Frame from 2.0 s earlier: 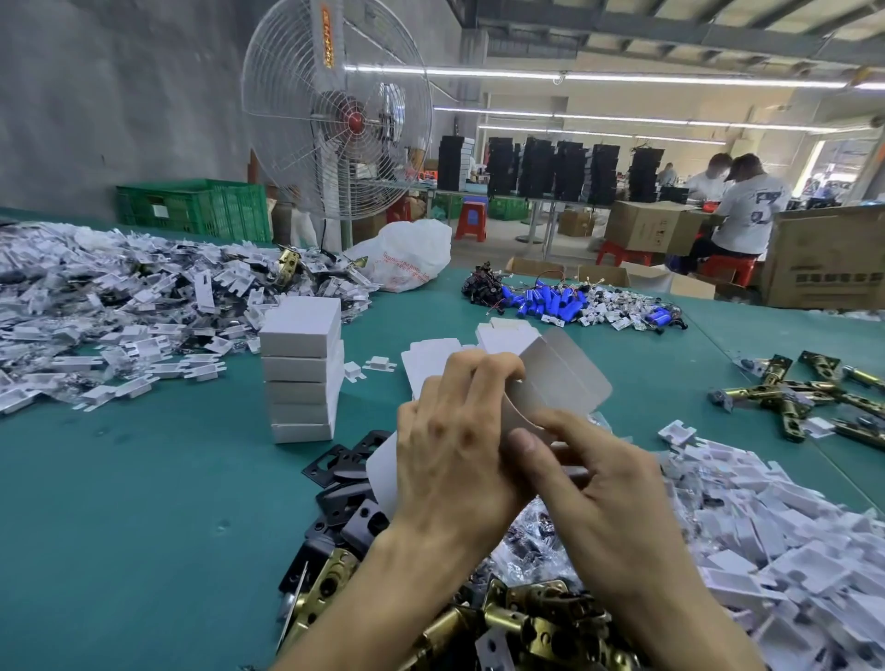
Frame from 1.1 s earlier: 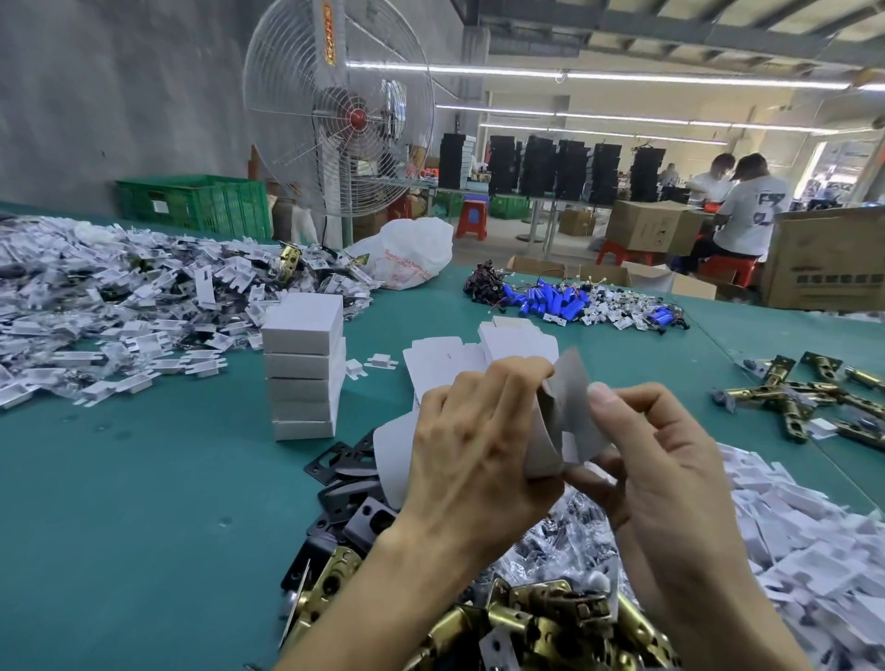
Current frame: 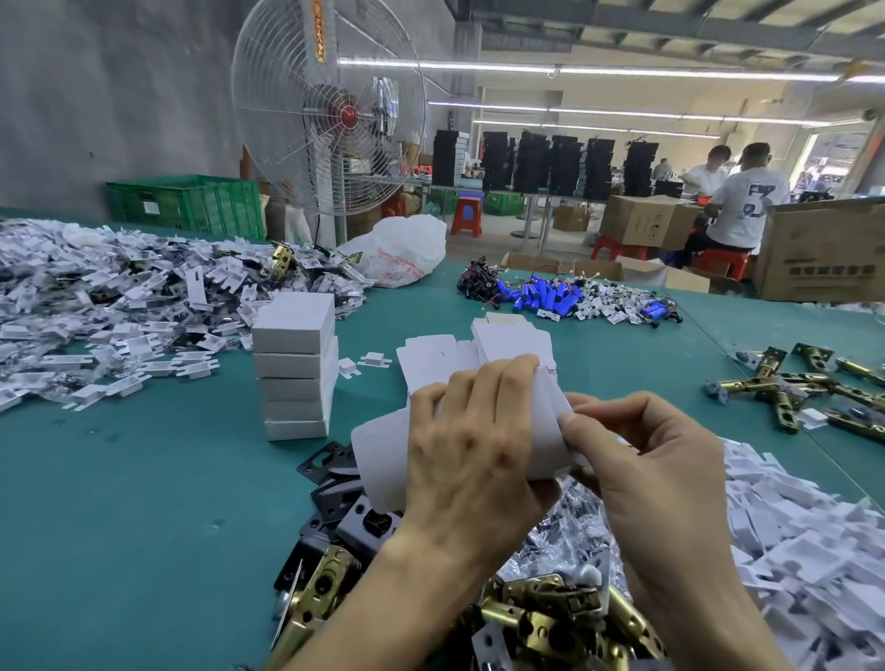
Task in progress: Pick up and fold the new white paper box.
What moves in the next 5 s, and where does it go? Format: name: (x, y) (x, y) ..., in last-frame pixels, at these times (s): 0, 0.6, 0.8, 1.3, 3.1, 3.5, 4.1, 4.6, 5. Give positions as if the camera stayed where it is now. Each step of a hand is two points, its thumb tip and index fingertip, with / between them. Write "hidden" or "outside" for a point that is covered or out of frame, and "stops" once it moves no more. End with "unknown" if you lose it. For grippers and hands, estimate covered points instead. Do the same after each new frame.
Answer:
white paper box: (487, 436) (490, 412) (485, 413) (471, 433) (500, 424) (489, 415) (473, 402) (422, 362) (433, 369)
left hand: (544, 463)/(523, 367) (580, 435)/(521, 319) (579, 443)/(525, 341) (534, 415)/(509, 368) (543, 387)/(561, 385) unknown
right hand: (557, 420)/(568, 422) (536, 421)/(538, 389) (527, 424)/(522, 381) (506, 439)/(506, 383) unknown

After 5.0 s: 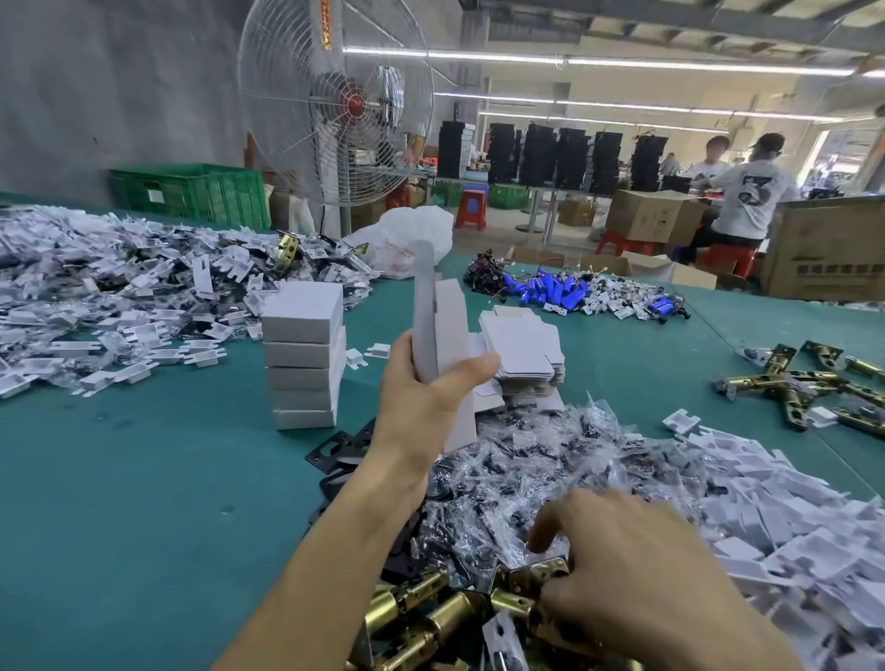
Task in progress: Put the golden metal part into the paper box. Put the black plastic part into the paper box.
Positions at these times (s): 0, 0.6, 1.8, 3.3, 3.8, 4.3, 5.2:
white paper box: (445, 360) (516, 415) (583, 443) (484, 366) (532, 391) (534, 400) (535, 414)
golden metal latch: (550, 581) (655, 408) hidden hidden hidden hidden hidden
small white plastic part: hidden hidden hidden (715, 554) (713, 451) (613, 342) hidden
left hand: (499, 359)/(461, 333) (563, 485)/(528, 374) (588, 536)/(571, 415) (534, 411)/(527, 353) (566, 433)/(562, 392) (544, 446)/(550, 375) (586, 483)/(551, 402)
right hand: (532, 556)/(514, 506) (650, 386)/(663, 385) (624, 458)/(610, 421) (703, 587)/(710, 540) (679, 408)/(683, 401) (626, 356)/(623, 350) (563, 350)/(565, 350)

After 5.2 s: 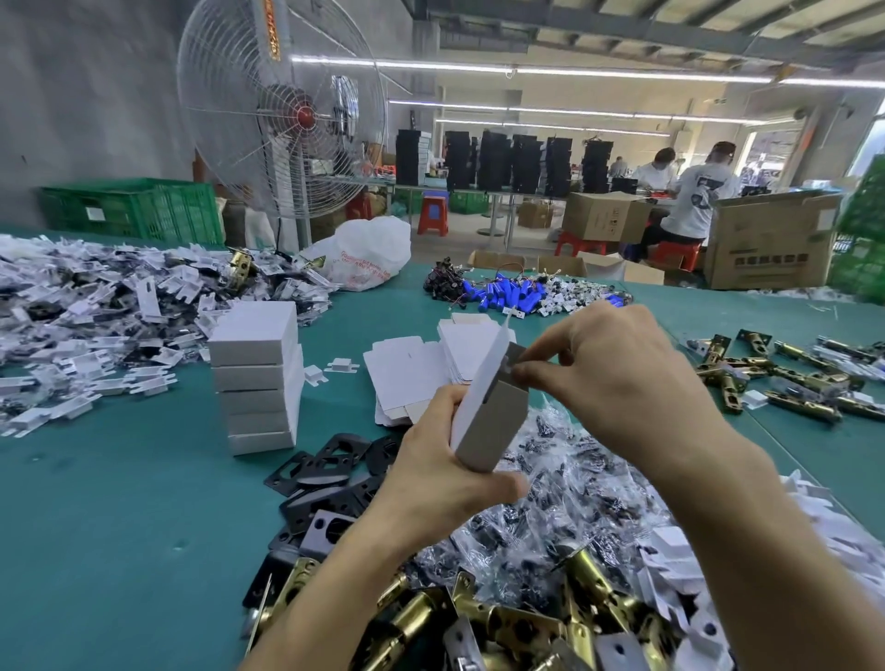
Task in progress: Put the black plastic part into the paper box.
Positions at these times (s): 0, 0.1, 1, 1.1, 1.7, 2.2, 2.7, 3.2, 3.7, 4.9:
white paper box: (484, 422) (485, 421) (344, 348) (344, 347) (367, 354) (432, 404) (444, 414) (435, 422) (433, 412) (383, 341)
black plastic plate: hidden hidden hidden hidden (460, 429) (539, 429) (484, 366) (461, 360) (460, 364) hidden
left hand: (533, 485)/(500, 409) (534, 486)/(501, 415) (406, 359)/(363, 328) (407, 358)/(358, 332) (429, 374)/(394, 331) (463, 469)/(444, 388) (477, 492)/(465, 396) (480, 495)/(492, 389) (474, 481)/(489, 366) (413, 360)/(386, 324)
right hand: (506, 359)/(509, 359) (506, 363)/(514, 362) (341, 530)/(343, 484) (330, 564)/(338, 499) (442, 448)/(437, 394) (528, 417)/(520, 420) (496, 367)/(468, 338) (448, 380)/(435, 374) (467, 346)/(461, 344) (528, 489)/(535, 475)

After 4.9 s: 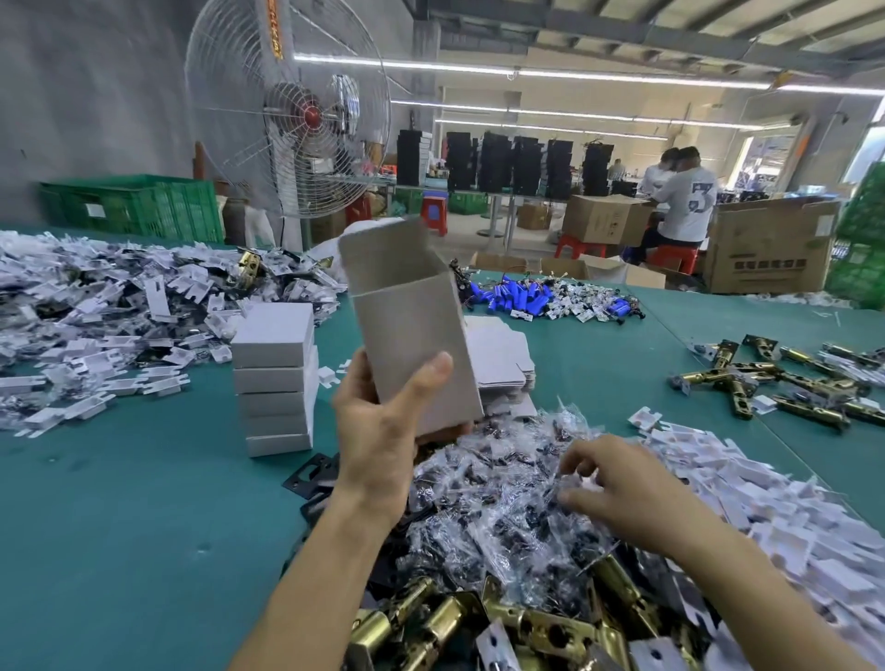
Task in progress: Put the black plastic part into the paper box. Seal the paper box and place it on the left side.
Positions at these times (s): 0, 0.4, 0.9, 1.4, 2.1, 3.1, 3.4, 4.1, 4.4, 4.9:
white paper box: (415, 346) (472, 392) (499, 432) (496, 426) (521, 461) (528, 502) stops
small clear bag of screws: (570, 484) (572, 420) (512, 341) hidden hidden hidden hidden hidden hidden hidden
left hand: (449, 366)/(415, 329) (487, 412)/(472, 379) (514, 437)/(508, 410) (493, 420)/(508, 405) (515, 442)/(530, 410) (518, 451)/(534, 434) (514, 465)/(502, 448) (510, 437)/(520, 424) (511, 440)/(521, 432) (519, 447)/(524, 425)
right hand: (550, 493)/(557, 479) (567, 415)/(587, 422) (525, 335)/(530, 331) (515, 385)/(511, 389) (560, 447)/(551, 397) (552, 436)/(542, 429) (552, 442)/(542, 429) (551, 455)/(542, 438) (552, 461)/(542, 439) (562, 451)/(564, 450)

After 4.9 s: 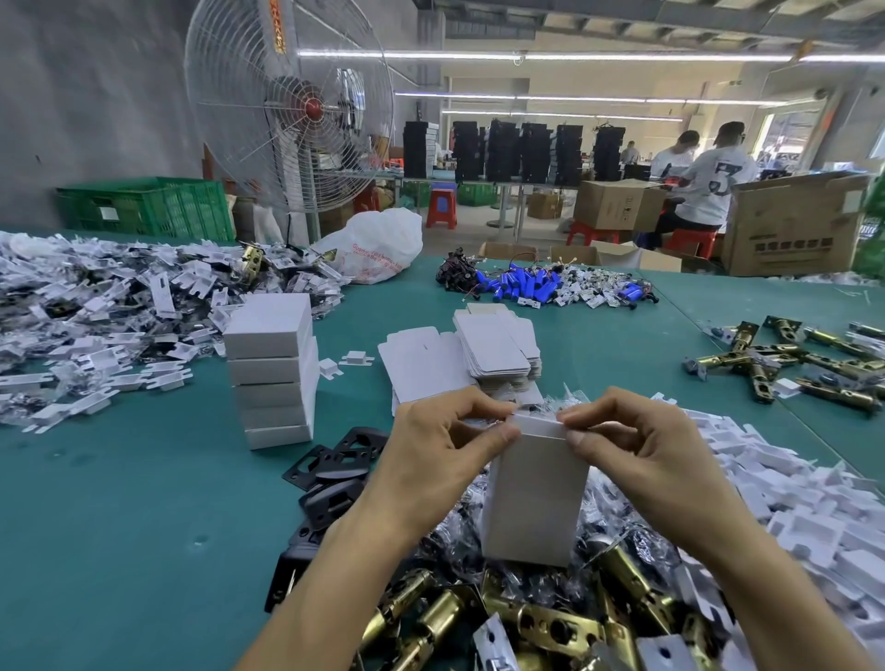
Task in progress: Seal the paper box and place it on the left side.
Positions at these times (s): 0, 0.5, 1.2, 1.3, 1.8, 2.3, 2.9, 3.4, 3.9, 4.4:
white paper box: (534, 494) (532, 498) (522, 500) (523, 502) (506, 433) (540, 443) (521, 420) (480, 379) (269, 283) (281, 298)
left hand: (519, 434)/(523, 410) (512, 448)/(507, 424) (519, 449)/(527, 429) (523, 454)/(528, 429) (481, 394)/(475, 371) (511, 370)/(508, 380) (483, 364)/(483, 378) (434, 358)/(430, 371) (260, 263)/(234, 286) (317, 295)/(249, 282)
right hand: (566, 437)/(566, 436) (528, 445)/(525, 424) (548, 472)/(534, 433) (551, 467)/(537, 433) (534, 459)/(533, 398) (577, 388)/(550, 372) (563, 398)/(558, 370) (559, 396)/(544, 363) (519, 431)/(507, 408) (515, 439)/(503, 421)

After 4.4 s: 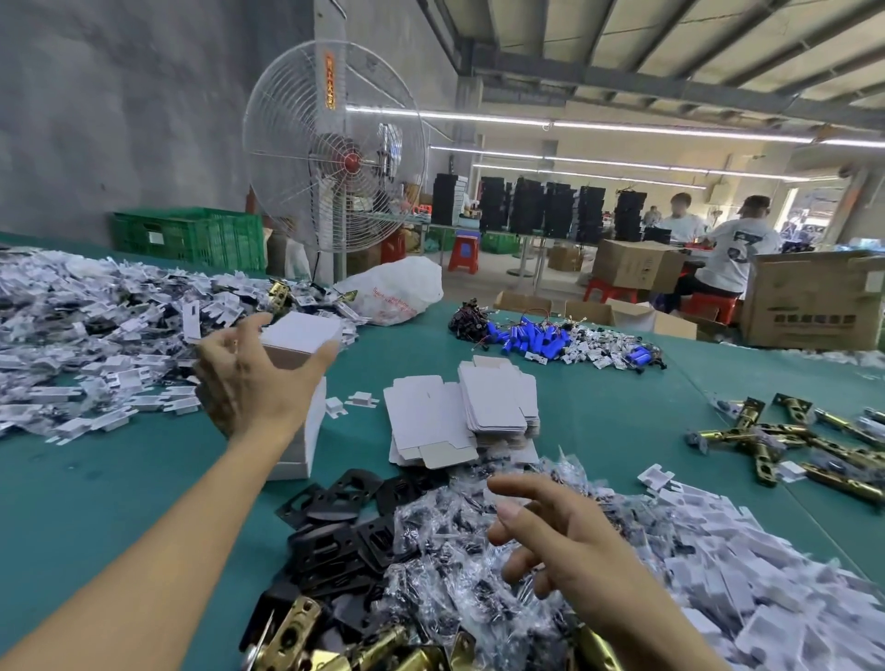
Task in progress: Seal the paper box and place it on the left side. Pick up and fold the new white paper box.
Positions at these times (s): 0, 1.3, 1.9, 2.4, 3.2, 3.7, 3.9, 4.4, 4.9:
white paper box blank: (429, 418) (429, 418) (429, 418) (440, 410) (433, 408) (528, 478) (525, 452) (458, 473) (445, 474)
left hand: (330, 341)/(271, 324) (393, 397)/(386, 365) (441, 468)/(434, 433) (420, 431)/(425, 434) (430, 433)/(424, 439) (561, 515)/(538, 524) (541, 454)/(498, 415) (497, 406)/(418, 395) (498, 409)/(424, 399)
right hand: (497, 501)/(487, 482) (504, 511)/(492, 494) (510, 511)/(500, 496) (512, 510)/(502, 497) (525, 508)/(513, 503) (549, 488)/(535, 495) (557, 489)/(545, 469) (500, 525)/(473, 480) (524, 522)/(492, 453)

